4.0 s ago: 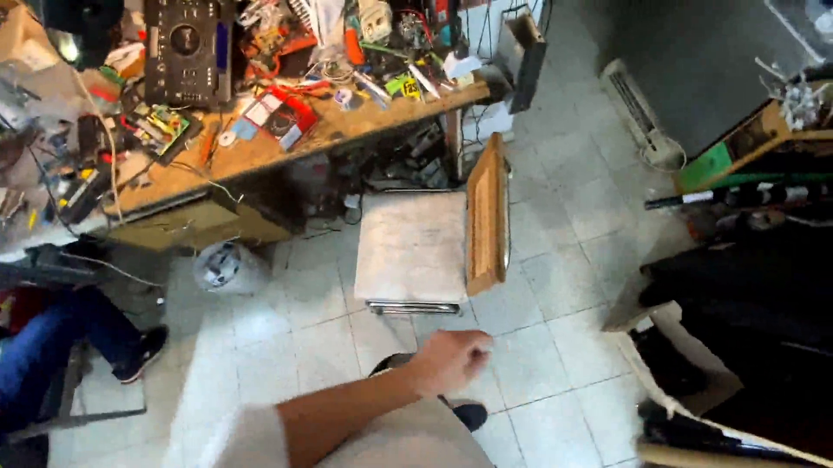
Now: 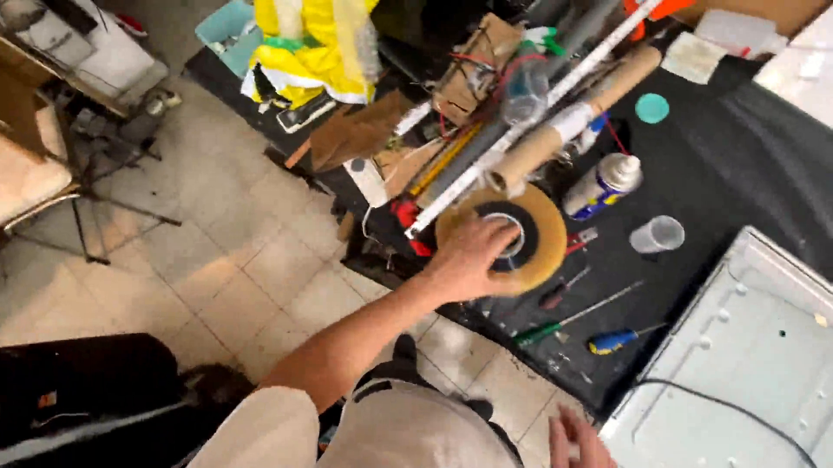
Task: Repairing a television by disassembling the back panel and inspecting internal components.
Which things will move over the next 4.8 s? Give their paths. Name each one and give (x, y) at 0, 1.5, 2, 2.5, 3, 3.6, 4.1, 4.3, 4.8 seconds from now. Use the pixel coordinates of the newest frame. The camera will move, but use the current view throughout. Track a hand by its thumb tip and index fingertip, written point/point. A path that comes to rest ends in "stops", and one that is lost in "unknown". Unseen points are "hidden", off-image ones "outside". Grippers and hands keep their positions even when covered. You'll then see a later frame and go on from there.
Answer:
left hand: (519, 287)/(523, 228) (419, 215)/(420, 157) (333, 324)/(330, 306) (339, 297)/(335, 277) (340, 299)/(337, 277) (345, 299)/(343, 274) (346, 301)/(345, 278) (347, 298)/(346, 276) (373, 300)/(376, 281)
right hand: (534, 429)/(554, 404) (446, 253)/(452, 220) (446, 202)/(456, 201) (444, 205)/(457, 206) (447, 201)/(454, 203) (445, 201)/(451, 202) (441, 213)/(442, 212) (440, 219)/(436, 213) (497, 243)/(487, 218)

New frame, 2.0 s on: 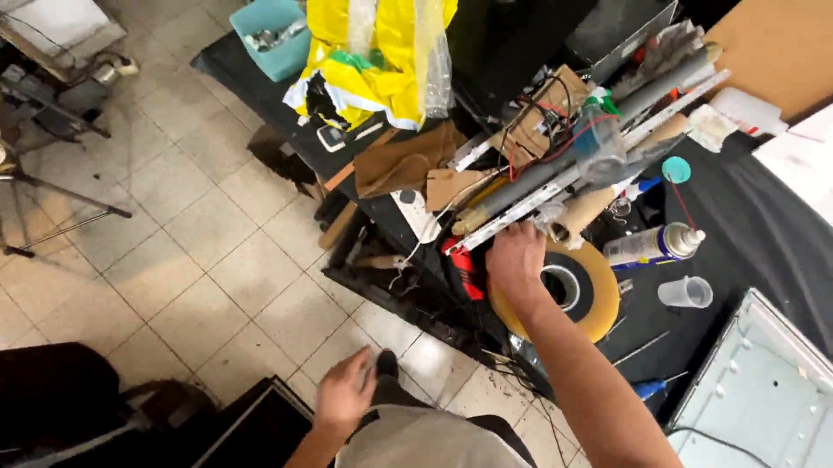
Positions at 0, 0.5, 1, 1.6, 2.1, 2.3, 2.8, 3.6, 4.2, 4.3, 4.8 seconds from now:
small thin metal tool: hidden hidden hidden hidden hidden hidden hidden hidden (808, 407) (808, 365) (742, 393)
left hand: (373, 369)/(368, 349) (380, 340)/(374, 317) (379, 341)/(373, 314) (387, 342)/(383, 313) (387, 343)/(383, 317) (388, 341)/(385, 315) (423, 346)/(424, 325) (587, 425)/(582, 452) (798, 417)/(802, 400) (799, 370)/(798, 361) (735, 403)/(730, 393)
right hand: (498, 247)/(505, 245) (501, 252)/(508, 252) (496, 244)/(499, 246) (495, 245)/(497, 245) (481, 252)/(479, 250) (483, 260)/(477, 252) (568, 303)/(565, 280) (653, 458)/(635, 448) outside outside/(817, 462) (760, 396)/(749, 387)

